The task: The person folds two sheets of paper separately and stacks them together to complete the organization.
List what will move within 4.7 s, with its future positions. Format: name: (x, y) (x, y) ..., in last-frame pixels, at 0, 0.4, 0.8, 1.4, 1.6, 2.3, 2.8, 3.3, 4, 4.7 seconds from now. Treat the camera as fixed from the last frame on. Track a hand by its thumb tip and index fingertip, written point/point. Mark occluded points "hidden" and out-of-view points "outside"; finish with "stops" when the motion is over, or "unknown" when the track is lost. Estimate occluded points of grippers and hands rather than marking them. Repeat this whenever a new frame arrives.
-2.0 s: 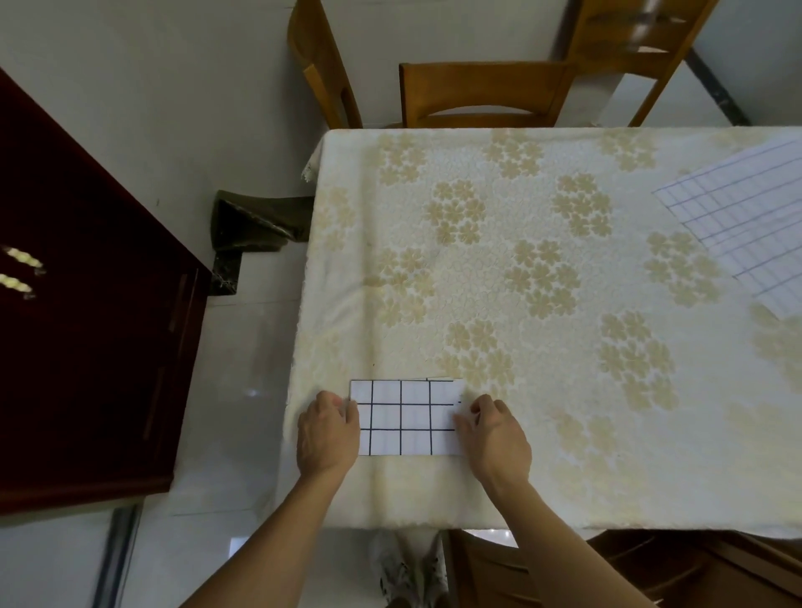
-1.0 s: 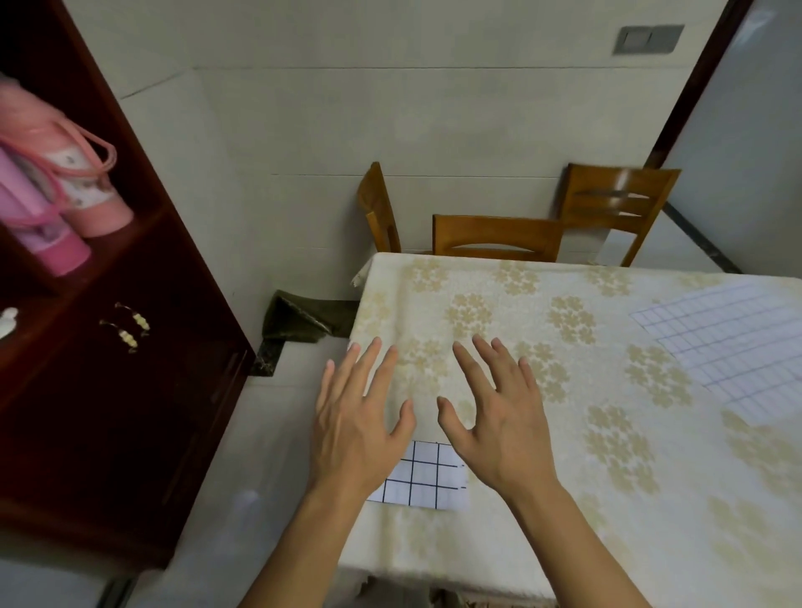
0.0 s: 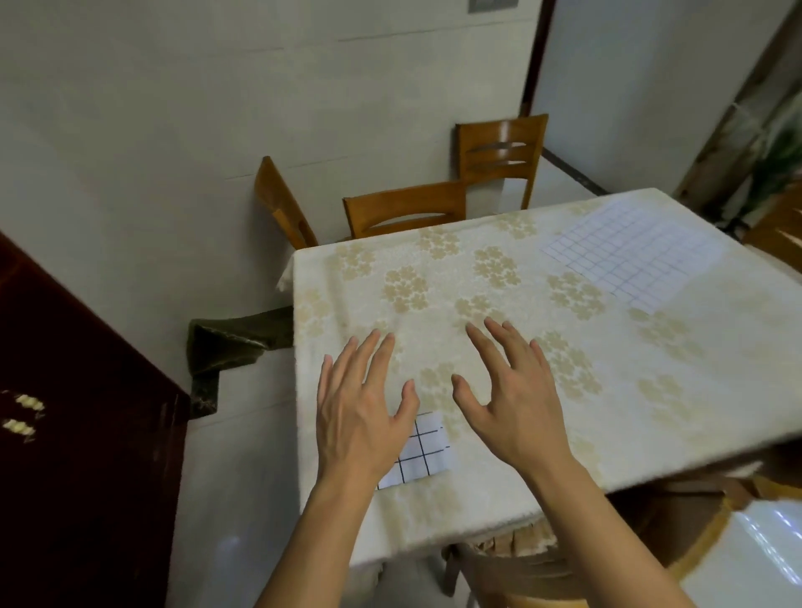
left hand: (407, 383)/(387, 338) (517, 408)/(508, 357) (646, 429)/(633, 378) outside outside outside outside outside outside (737, 269)/(722, 258)
right hand: (459, 376)/(473, 329) (578, 429)/(606, 383) (714, 458)/(749, 418) outside outside outside outside outside outside (768, 216)/(744, 219)

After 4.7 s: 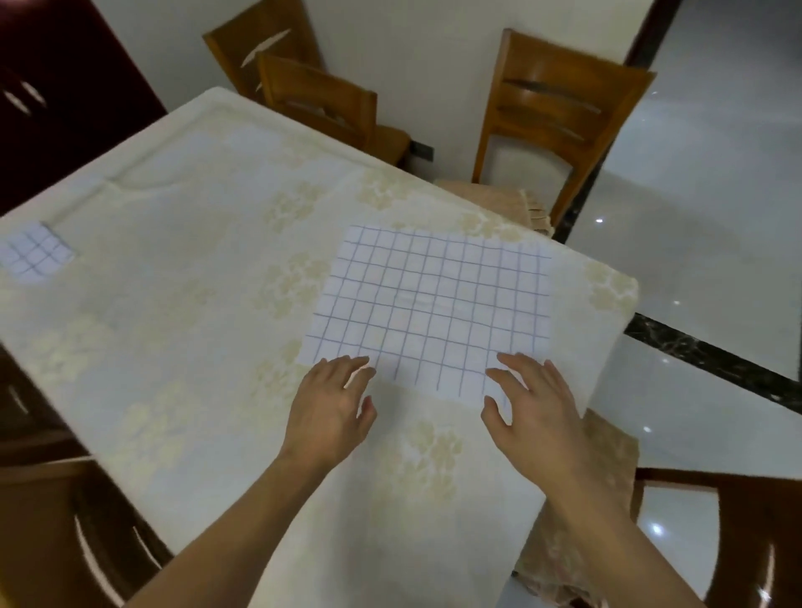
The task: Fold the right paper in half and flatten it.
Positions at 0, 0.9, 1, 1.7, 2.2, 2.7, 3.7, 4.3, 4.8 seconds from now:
white grid paper sheet: (434, 308) (434, 308) (434, 308) (433, 311) (432, 320) (407, 404) (403, 450) stops
left hand: (363, 405)/(366, 376) (396, 383)/(400, 365) (396, 380)/(401, 363) (404, 377)/(402, 359) (384, 392)/(398, 369) (352, 513)/(371, 492) (316, 433)/(336, 413) (361, 445)/(362, 408) (351, 462)/(345, 422)
right hand: (492, 398)/(493, 377) (438, 395)/(441, 374) (436, 391)/(440, 372) (428, 385)/(434, 364) (461, 403)/(450, 380) (472, 510)/(456, 491) (472, 433)/(452, 408) (431, 448)/(441, 409) (430, 438)/(442, 398)

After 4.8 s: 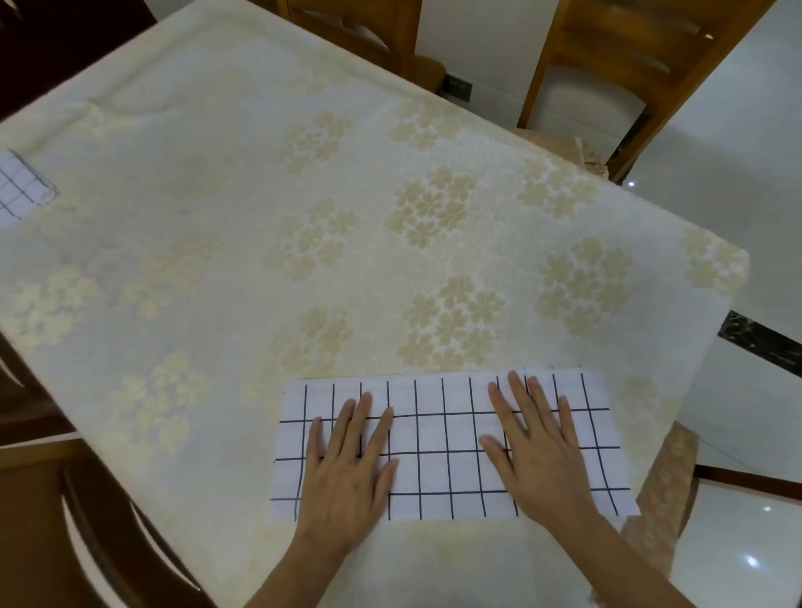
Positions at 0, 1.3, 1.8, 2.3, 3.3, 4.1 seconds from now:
white grid paper sheet: (449, 445) (440, 458) (440, 457) (437, 454) (436, 452) (428, 460)
left hand: (389, 463)/(381, 413) (368, 475)/(350, 420) (376, 481)/(358, 427) (375, 492)/(357, 438) (356, 480)/(336, 430) (330, 497)/(299, 447)
right hand: (488, 438)/(501, 389) (527, 455)/(548, 400) (481, 458)/(494, 399) (493, 434)/(508, 380) (482, 427)/(495, 371) (448, 447)/(446, 385)

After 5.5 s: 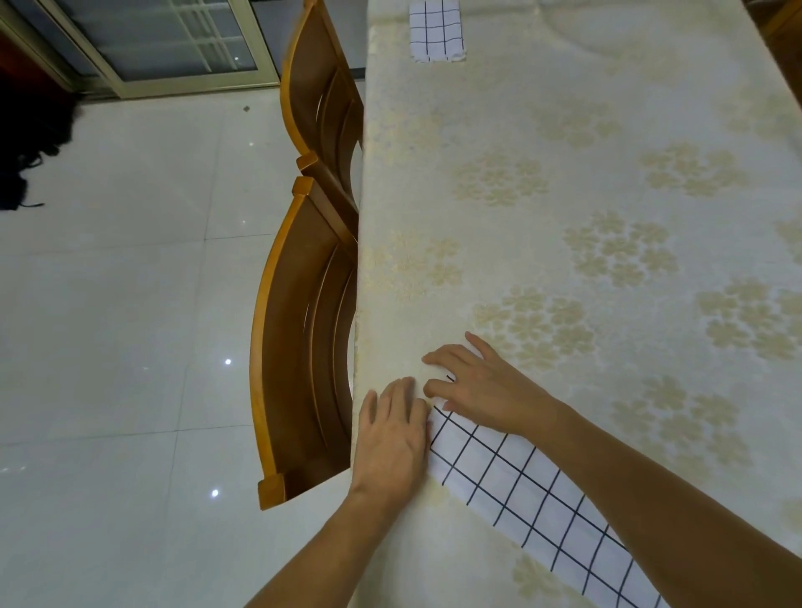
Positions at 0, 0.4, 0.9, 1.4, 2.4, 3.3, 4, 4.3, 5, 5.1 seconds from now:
white grid paper sheet: (533, 501) (516, 487) (476, 467) (564, 570) (561, 529) (560, 519) (557, 520) (554, 515) (551, 512) (548, 511)
left hand: (422, 419)/(417, 412) (419, 413)/(416, 406) (397, 341)/(399, 341) (492, 463)/(498, 443) outside (546, 532)/(556, 481) (546, 500)/(580, 456) (549, 497)/(576, 447) (528, 502)/(542, 439) (525, 500)/(538, 437)
right hand: (446, 399)/(440, 389) (455, 391)/(445, 385) (449, 343)/(444, 342) (542, 422)/(533, 414) outside/(659, 584) (599, 540)/(628, 499) (567, 531)/(623, 514) (581, 527)/(634, 509) (545, 533)/(613, 521) (544, 532)/(612, 520)

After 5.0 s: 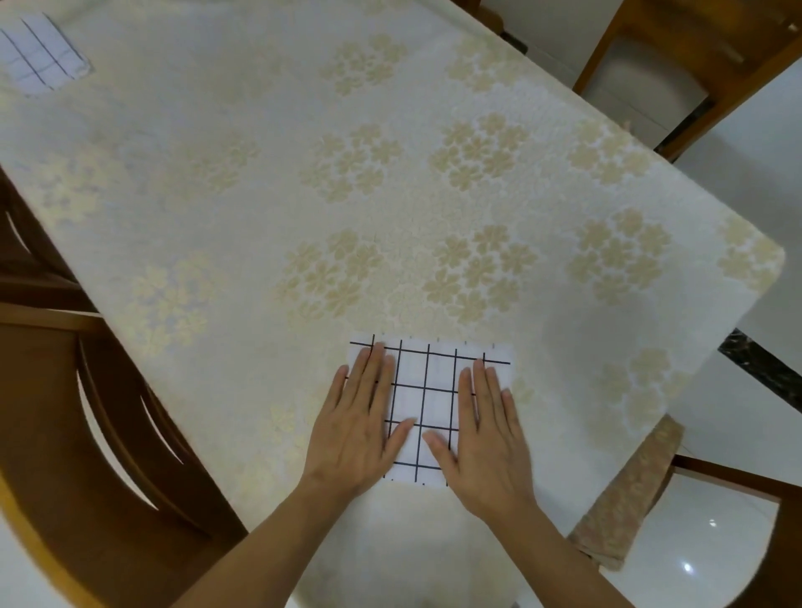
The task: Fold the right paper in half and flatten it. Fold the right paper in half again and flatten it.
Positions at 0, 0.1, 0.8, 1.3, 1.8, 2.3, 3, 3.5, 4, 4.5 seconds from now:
white grid paper sheet: (426, 411) (425, 412) (425, 412) (413, 421) (425, 437) (428, 431) (419, 430) (380, 418) (244, 310) (406, 465)
left hand: (406, 419)/(383, 361) (404, 419)/(381, 362) (406, 401)/(375, 350) (347, 418)/(320, 373) (348, 460)/(333, 442) (339, 430)/(332, 426) (340, 427)/(336, 418) (292, 397)/(297, 397) (204, 329)/(202, 318) (436, 562)/(439, 559)
right hand: (431, 430)/(471, 377) (432, 430)/(472, 377) (434, 406)/(474, 354) (434, 389)/(426, 347) (371, 388)/(341, 385) (368, 383)/(349, 386) (355, 386)/(345, 388) (323, 357)/(315, 360) (277, 261)/(266, 267) (475, 499)/(467, 502)

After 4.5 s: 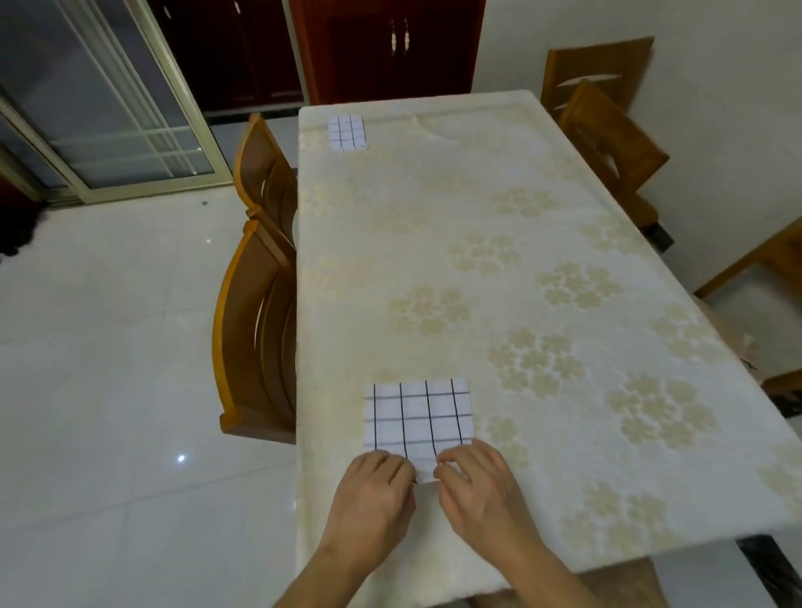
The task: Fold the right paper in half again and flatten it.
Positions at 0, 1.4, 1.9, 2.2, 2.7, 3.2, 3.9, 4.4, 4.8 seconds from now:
left hand: (405, 496)/(408, 495) (406, 449)/(401, 415) (408, 455)/(392, 414) (408, 456)/(390, 413) (401, 446)/(393, 405) (406, 449)/(396, 408) (405, 449)/(386, 407) (357, 437)/(346, 416) (358, 442)/(353, 451)
right hand: (450, 482)/(444, 481) (432, 434)/(433, 408) (420, 436)/(432, 400) (415, 442)/(432, 401) (412, 438)/(415, 402) (419, 444)/(435, 401) (425, 445)/(448, 399) (464, 433)/(477, 398) (464, 428)/(476, 432)

